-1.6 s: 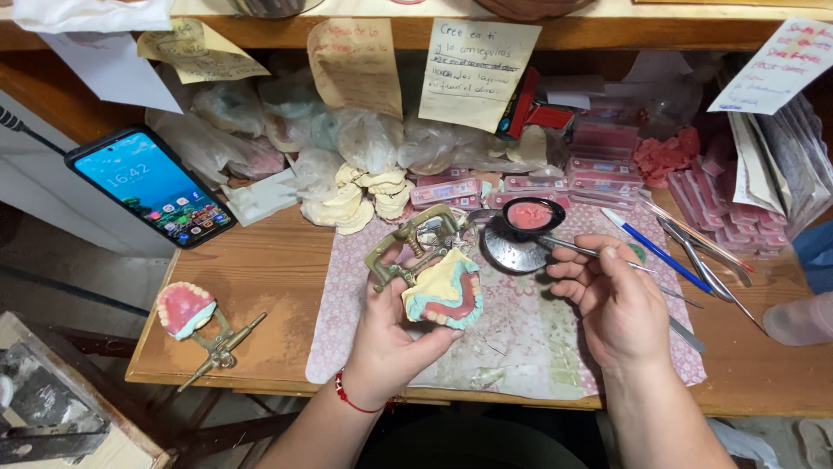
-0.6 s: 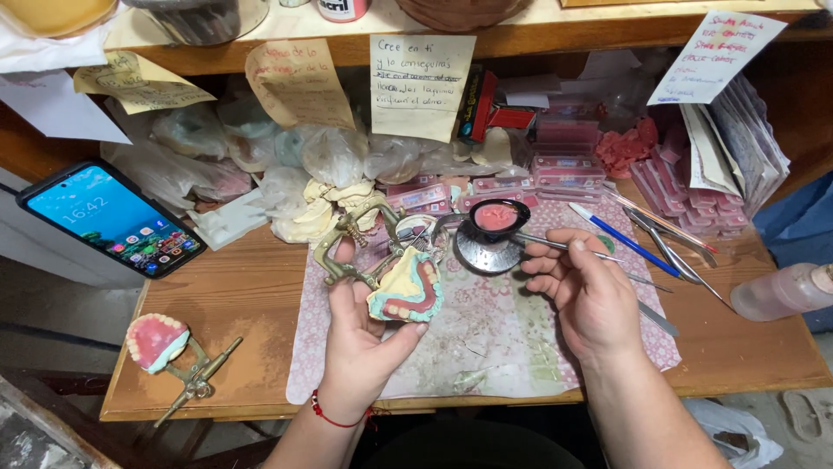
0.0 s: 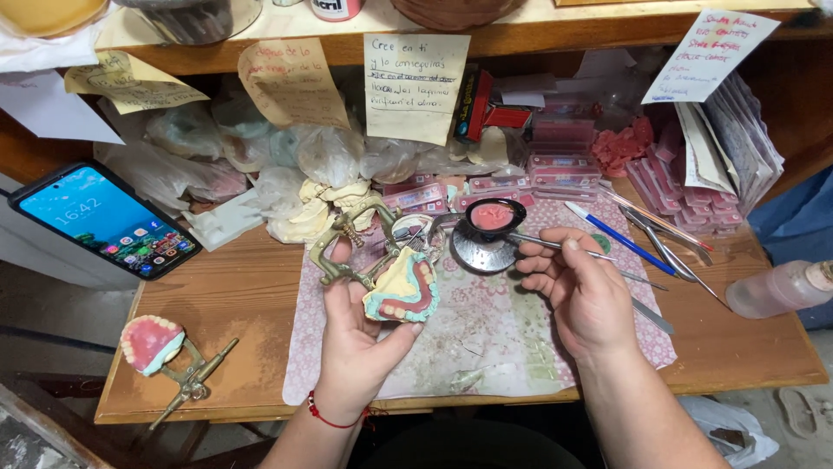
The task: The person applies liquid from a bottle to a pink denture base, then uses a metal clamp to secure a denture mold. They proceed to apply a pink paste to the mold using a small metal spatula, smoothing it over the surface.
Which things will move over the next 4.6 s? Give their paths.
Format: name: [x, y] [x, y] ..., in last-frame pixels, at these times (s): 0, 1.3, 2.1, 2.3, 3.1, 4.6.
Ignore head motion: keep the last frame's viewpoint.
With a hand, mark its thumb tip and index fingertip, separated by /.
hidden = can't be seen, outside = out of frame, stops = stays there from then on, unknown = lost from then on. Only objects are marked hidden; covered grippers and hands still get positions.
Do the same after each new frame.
thin metal wax spatula: [562, 246] [562, 252] [572, 245] [572, 242] [503, 325] [571, 237]
left hand: [417, 324]/[347, 248] [417, 325]/[348, 249] [418, 325]/[348, 249] [420, 326]/[360, 256] [422, 336]/[385, 298] [417, 333]/[366, 266]
right hand: [566, 242]/[544, 237] [577, 244]/[552, 244] [581, 239]/[558, 236] [592, 242]/[565, 237] [518, 326]/[493, 323] [585, 229]/[563, 229]

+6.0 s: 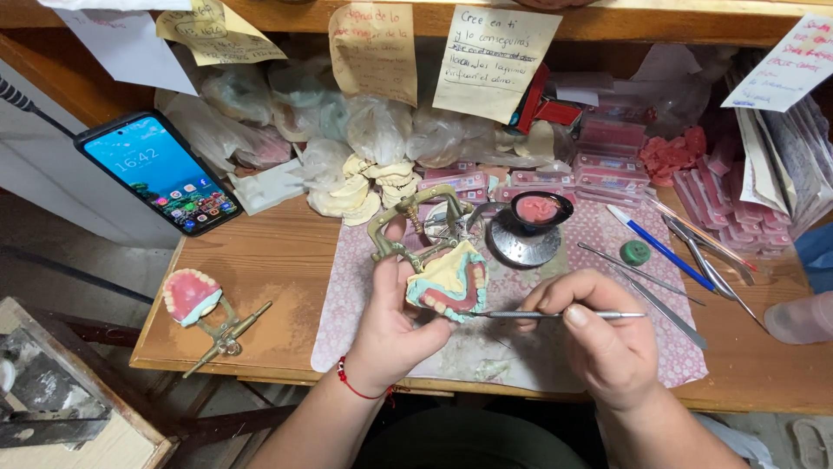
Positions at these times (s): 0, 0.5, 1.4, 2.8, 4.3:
lower denture mold on brass articulator: [439, 263] [438, 261] [435, 263] [450, 267] [456, 271]
thin metal wax spatula: [553, 314] [561, 311] [628, 232] [557, 301] [666, 240]
right hand: [569, 312]/[548, 312] [573, 306]/[554, 310] [651, 218]/[620, 222] [576, 286]/[549, 294] [681, 230]/[650, 228]

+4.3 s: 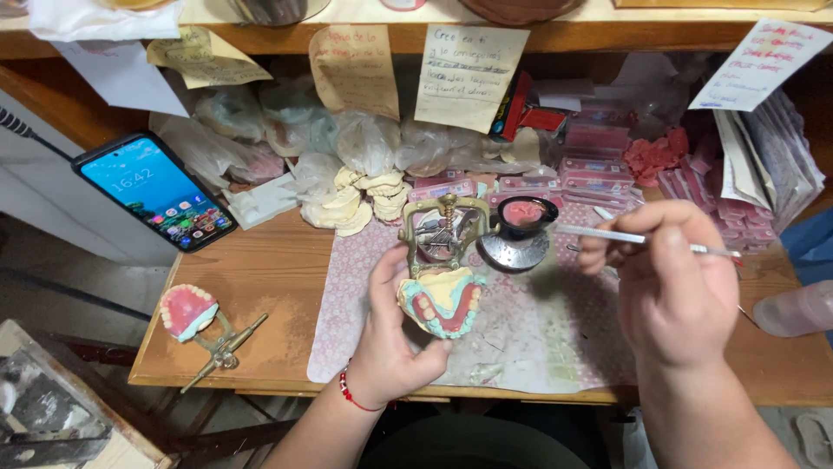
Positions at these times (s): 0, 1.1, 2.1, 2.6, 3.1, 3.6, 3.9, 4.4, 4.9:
thin metal wax spatula: [640, 240] [610, 243] [541, 287] [547, 290] [548, 293] [548, 297] [547, 304] [547, 306] [641, 219]
left hand: [442, 341]/[402, 251] [431, 337]/[412, 258] [433, 337]/[422, 252] [432, 338]/[422, 253] [432, 339]/[423, 254] [432, 337]/[420, 256] [432, 338]/[420, 256] [433, 338]/[420, 255] [428, 337]/[408, 253]
right hand: [653, 230]/[625, 229] [636, 226]/[599, 234] [541, 273]/[521, 276] [541, 282]/[522, 283] [542, 284]/[523, 283] [544, 288]/[525, 279] [539, 297]/[523, 285] [544, 297]/[528, 282] [684, 206]/[643, 211]

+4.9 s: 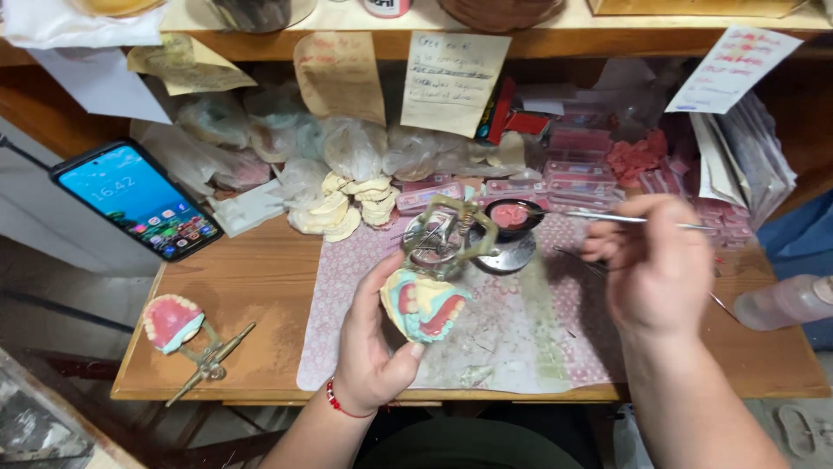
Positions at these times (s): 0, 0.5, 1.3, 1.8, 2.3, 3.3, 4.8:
thin metal wax spatula: [625, 219] [600, 226] [548, 329] [548, 347] [549, 348] [557, 352] [600, 256]
left hand: [420, 341]/[398, 258] [417, 340]/[394, 260] [424, 342]/[404, 265] [424, 342]/[404, 263] [421, 344]/[406, 261] [422, 344]/[404, 264] [435, 344]/[398, 284]
right hand: [665, 205]/[627, 211] [618, 209]/[593, 218] [564, 327]/[538, 328] [558, 354]/[530, 344] [562, 360]/[536, 348] [573, 370]/[540, 349] [604, 247]/[593, 246]

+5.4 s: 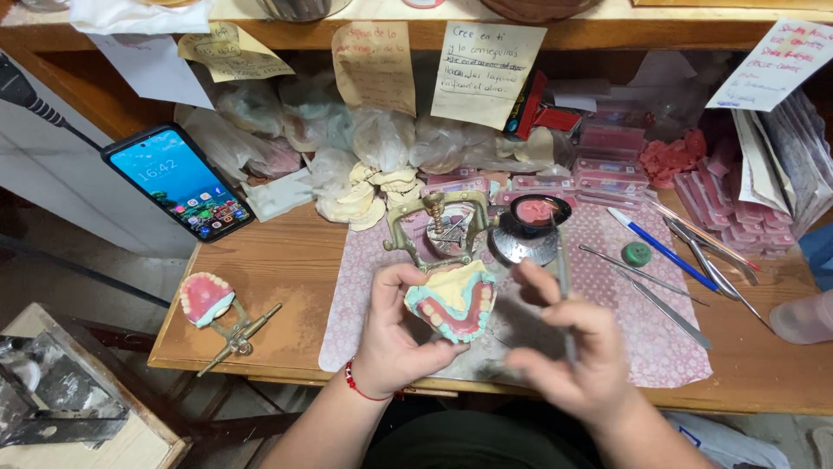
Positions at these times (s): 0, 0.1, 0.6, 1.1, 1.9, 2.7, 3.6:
lower denture mold on brass articulator: [448, 276] [455, 277] [464, 274] [450, 310] [426, 274] [435, 274] [445, 285]
thin metal wax spatula: [565, 297] [545, 300] [537, 273] [524, 299] [598, 235] [611, 270] [608, 262]
left hand: [465, 343]/[422, 283] [468, 345]/[422, 283] [464, 334]/[432, 287] [441, 374]/[390, 247] [437, 326]/[350, 215] [446, 326]/[366, 225] [457, 337]/[391, 238]
right hand: [514, 359]/[548, 317] [485, 370]/[526, 320] [480, 350]/[525, 296] [492, 354]/[514, 300] [583, 244]/[587, 226] [592, 295]/[599, 276] [622, 255]/[597, 251]

